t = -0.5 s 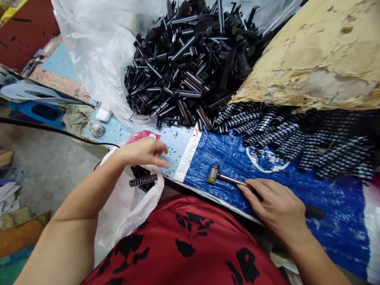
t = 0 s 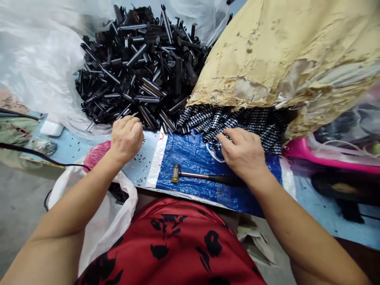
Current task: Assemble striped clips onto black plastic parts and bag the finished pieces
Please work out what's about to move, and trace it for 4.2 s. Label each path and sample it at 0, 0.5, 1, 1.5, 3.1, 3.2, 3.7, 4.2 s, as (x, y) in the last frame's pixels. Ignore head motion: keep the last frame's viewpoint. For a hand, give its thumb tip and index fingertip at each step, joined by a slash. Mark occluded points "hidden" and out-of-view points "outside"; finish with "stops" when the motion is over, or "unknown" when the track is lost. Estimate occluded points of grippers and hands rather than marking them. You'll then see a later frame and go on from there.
small mallet with yellow tip: (202, 177) (202, 177) (202, 177) (202, 177) (202, 179) (209, 168) (186, 184) (216, 190)
black plastic part: hidden hidden (167, 150) (179, 154) (171, 157) (171, 161) (171, 160) (103, 210)
left hand: (141, 131)/(143, 131) (140, 129)/(141, 135) (163, 156)/(169, 156) (189, 156)/(187, 158) (178, 161)/(176, 158) (174, 166)/(170, 163) (175, 167)/(167, 162) (114, 204)/(115, 190)
right hand: (225, 145)/(221, 140) (223, 140)/(214, 136) (226, 149)/(207, 155) (226, 153)/(208, 155) (208, 180)/(208, 174) (214, 178)/(211, 171) (193, 187)/(189, 179) (220, 192)/(222, 183)

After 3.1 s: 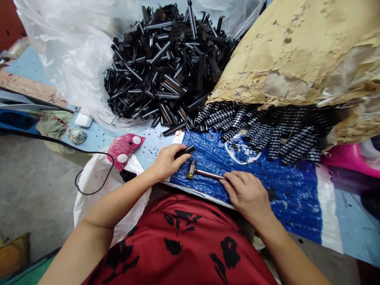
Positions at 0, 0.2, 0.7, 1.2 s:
small mallet with yellow tip: (216, 177) (225, 166) (200, 179) (230, 188)
black plastic part: (185, 151) (184, 155) (184, 154) (119, 194)
left hand: (191, 156)/(190, 153) (187, 162)/(183, 157) (188, 163)/(180, 157) (129, 190)/(130, 178)
right hand: (222, 179)/(223, 172) (230, 176)/(227, 169) (207, 183)/(203, 175) (236, 192)/(239, 183)

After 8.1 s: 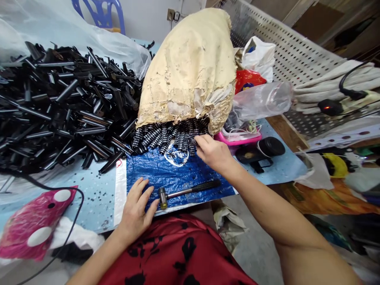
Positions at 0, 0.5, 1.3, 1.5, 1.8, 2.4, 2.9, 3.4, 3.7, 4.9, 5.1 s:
small mallet with yellow tip: (183, 192) (183, 192) (183, 192) (183, 192) (183, 192) (183, 192) (183, 192) (183, 192) (183, 192) (166, 174) (159, 182)
black plastic part: hidden (117, 159) (112, 166) (123, 165) (155, 185) (140, 183) (157, 182) (151, 183) (153, 176) (139, 184) (135, 184)
black-and-white striped clip: hidden hidden (191, 165) (189, 176) (174, 174) (175, 182) (176, 176) (161, 176) (158, 187) hidden hidden
left hand: (154, 199)/(154, 188) (123, 175)/(119, 169) (114, 172)/(111, 176) (123, 174)/(127, 174) (152, 189)/(158, 184) (139, 167)/(144, 171) (172, 181)/(168, 180) (162, 180)/(160, 185) (153, 173)/(159, 179) (146, 189)/(140, 186) (146, 190)/(138, 186)
right hand: (201, 147)/(197, 140) (214, 165)/(210, 154) (199, 172)/(193, 149) (191, 160)/(177, 160) (168, 175)/(165, 173) (175, 164)/(164, 173) (181, 159)/(168, 165) (159, 199)/(167, 165) (157, 206)/(164, 173) (168, 180)/(166, 177) (161, 187)/(158, 182)

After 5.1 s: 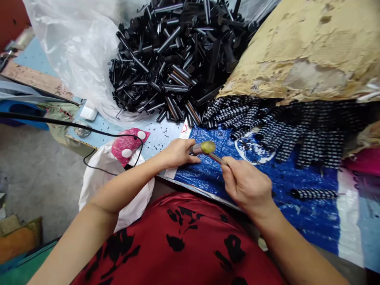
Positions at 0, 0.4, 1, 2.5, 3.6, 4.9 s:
small mallet with yellow tip: (220, 162) (211, 179) (223, 175) (223, 175) (226, 175) (213, 176)
black plastic part: hidden hidden (167, 105) (221, 161) (190, 148) hidden
left hand: (199, 161)/(192, 154) (186, 160)/(184, 155) (177, 106)/(167, 113) (243, 173)/(237, 166) (195, 154)/(193, 149) (162, 117)/(165, 116)
right hand: (221, 168)/(220, 161) (215, 182)/(212, 174) (262, 166)/(261, 160) (234, 183)/(255, 143) (234, 182)/(233, 175) (217, 178)/(218, 172)

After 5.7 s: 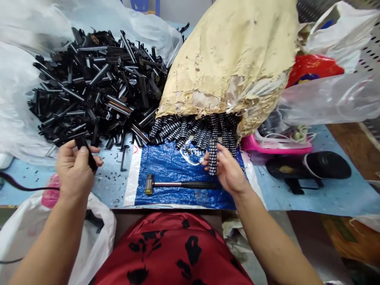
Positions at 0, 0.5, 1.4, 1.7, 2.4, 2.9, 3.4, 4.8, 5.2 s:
small mallet with yellow tip: (174, 184) (174, 184) (174, 184) (174, 184) (172, 175) (164, 198) (176, 192) stops
black plastic part: (87, 154) (164, 174) (174, 167) (169, 172) (153, 171) (148, 173) hidden hidden hidden
black-and-white striped clip: (213, 156) (192, 176) (171, 183) (167, 185) hidden hidden hidden hidden hidden
black plastic part: (124, 158) (124, 158) (124, 158) (124, 158) (124, 158) (124, 158) (125, 160) (169, 178) (166, 177)
black-and-white striped clip: hidden hidden hidden hidden hidden hidden hidden (191, 178) (177, 172)
left hand: (98, 145)/(87, 141) (177, 176)/(173, 176) (174, 173)/(178, 172) (173, 176)/(174, 173) (158, 177)/(152, 174) (145, 183)/(141, 181) (127, 162)/(124, 162) (185, 182)/(178, 180) (181, 182)/(174, 183)
right hand: (216, 150)/(209, 145) (202, 158)/(185, 162) (167, 198)/(180, 173) (163, 199)/(175, 168) (185, 181)/(181, 174) (182, 196)/(175, 190) (202, 154)/(206, 148) (200, 159)/(185, 163) (173, 196)/(187, 160)

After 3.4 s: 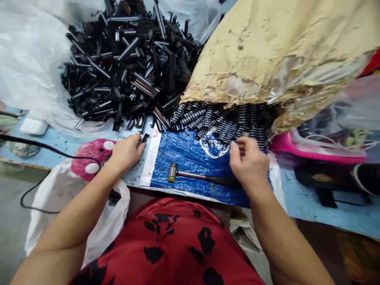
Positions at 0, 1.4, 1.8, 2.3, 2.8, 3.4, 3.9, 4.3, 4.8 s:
small mallet with yellow tip: (198, 177) (198, 177) (198, 177) (198, 177) (194, 172) (173, 182) (185, 176) (195, 174) (195, 174)
black plastic part: (143, 140) (191, 162) (188, 161) (196, 153) (163, 153) (163, 158) (88, 204) hidden hidden
black-and-white striped clip: hidden (213, 166) (199, 158) (192, 168) hidden hidden hidden hidden hidden
black plastic part: hidden hidden hidden hidden hidden hidden hidden (121, 113) (104, 119)
left hand: (145, 143)/(141, 143) (207, 169)/(198, 167) (203, 168)/(193, 169) (199, 157)/(199, 158) (169, 157)/(168, 152) (170, 163)/(162, 157) (122, 183)/(120, 175) (123, 126)/(119, 116) (107, 122)/(105, 118)
right hand: (226, 144)/(230, 139) (227, 148)/(207, 151) (191, 181)/(214, 147) (187, 179)/(204, 154) (203, 175)/(203, 173) (182, 180)/(179, 178) (195, 179)/(197, 174) (224, 145)/(226, 142) (222, 141)/(218, 133)

